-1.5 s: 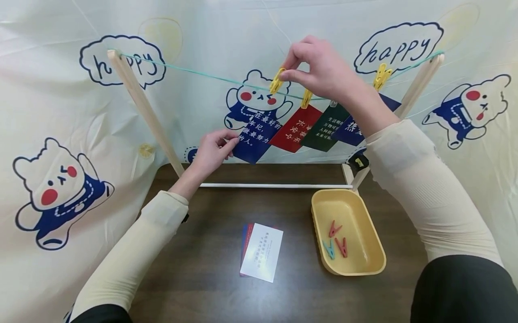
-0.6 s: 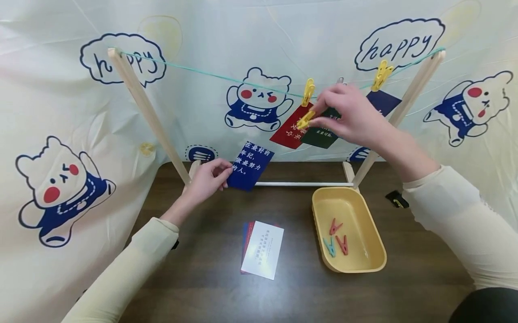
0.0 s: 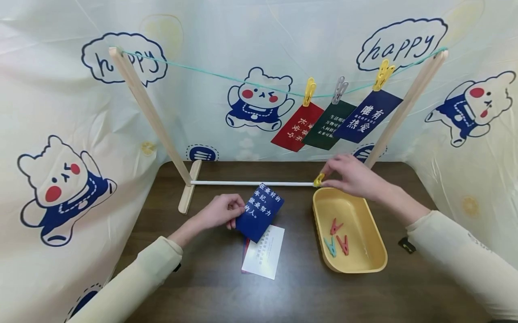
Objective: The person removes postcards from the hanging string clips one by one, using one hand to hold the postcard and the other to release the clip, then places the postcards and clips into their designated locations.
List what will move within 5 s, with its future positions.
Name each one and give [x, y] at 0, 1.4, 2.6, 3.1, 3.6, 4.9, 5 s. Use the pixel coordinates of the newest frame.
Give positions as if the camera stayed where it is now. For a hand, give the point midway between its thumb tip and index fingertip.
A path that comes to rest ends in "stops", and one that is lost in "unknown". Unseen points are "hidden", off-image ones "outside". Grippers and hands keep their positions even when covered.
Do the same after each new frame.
blue postcard with lines of white text: [260, 212] [268, 250] [266, 251] [271, 255] stops
yellow clothespin: [319, 180] [350, 237] [352, 241] stops
left hand: [237, 212] [244, 253] [244, 248] [252, 209] [262, 156] [280, 129] [280, 128]
right hand: [315, 182] [343, 230] [333, 224] [333, 190] [328, 136] [303, 89] [303, 89]

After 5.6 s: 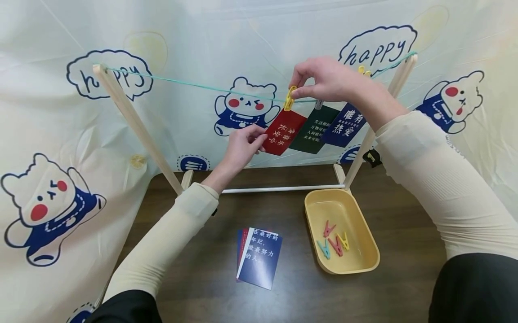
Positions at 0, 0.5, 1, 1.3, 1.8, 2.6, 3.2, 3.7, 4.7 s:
red postcard: [283, 132] [279, 139] [274, 153] [272, 165] [267, 188] [269, 237] [266, 260] stops
yellow clothespin: [290, 98] [294, 90] [298, 86] [301, 89] [306, 148] [324, 206] [337, 229] [345, 250] [348, 253]
left hand: [261, 134] [258, 142] [252, 158] [248, 169] [245, 192] [248, 235] [246, 256] [246, 258] [250, 240]
right hand: [286, 93] [290, 83] [297, 79] [302, 86] [305, 149] [318, 209] [329, 231] [340, 243] [332, 213]

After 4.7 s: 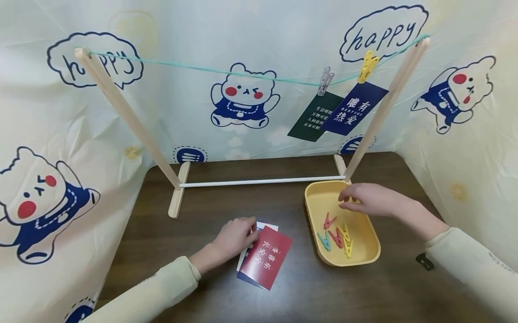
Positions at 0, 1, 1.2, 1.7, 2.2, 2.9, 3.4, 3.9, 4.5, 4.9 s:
red postcard: [266, 257] [279, 264] stops
dark green postcard: [316, 117] [316, 117] [316, 117] [321, 117] [321, 118] [317, 115] [312, 118] [305, 127] [296, 140] [286, 157]
gray clothespin: [325, 81] [325, 81] [325, 81] [327, 81] [327, 82] [324, 83] [326, 77] [331, 68] [338, 62] [345, 83]
left hand: [250, 235] [281, 138] [285, 128] [295, 121] [295, 121] [289, 120] [285, 123] [278, 132] [269, 145] [260, 162]
right hand: [333, 207] [345, 109] [342, 80] [319, 67] [317, 69] [318, 73] [321, 66] [329, 54] [336, 51] [345, 74]

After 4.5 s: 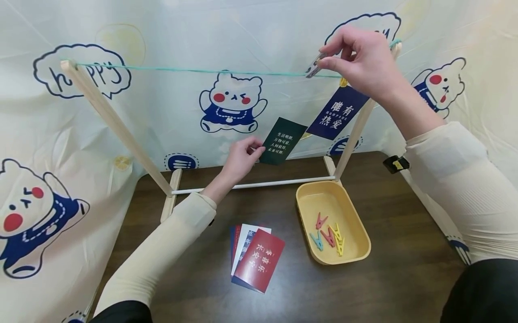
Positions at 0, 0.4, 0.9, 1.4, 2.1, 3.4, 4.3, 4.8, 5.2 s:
dark green postcard: [282, 142] [273, 158] [266, 178] [264, 202] [265, 238] [255, 254] stops
gray clothespin: [314, 67] [322, 87] [323, 125] [320, 171] [321, 216] [333, 220] stops
large yellow clothespin: [344, 82] [344, 82] [344, 82] [344, 82] [344, 82] [344, 82] [344, 82] [344, 82] [347, 70]
left hand: [258, 148] [249, 165] [243, 184] [242, 206] [244, 243] [233, 249] [267, 194] [289, 138] [304, 118]
right hand: [315, 57] [324, 78] [326, 120] [318, 171] [314, 213] [326, 216] [344, 144] [356, 68] [349, 56]

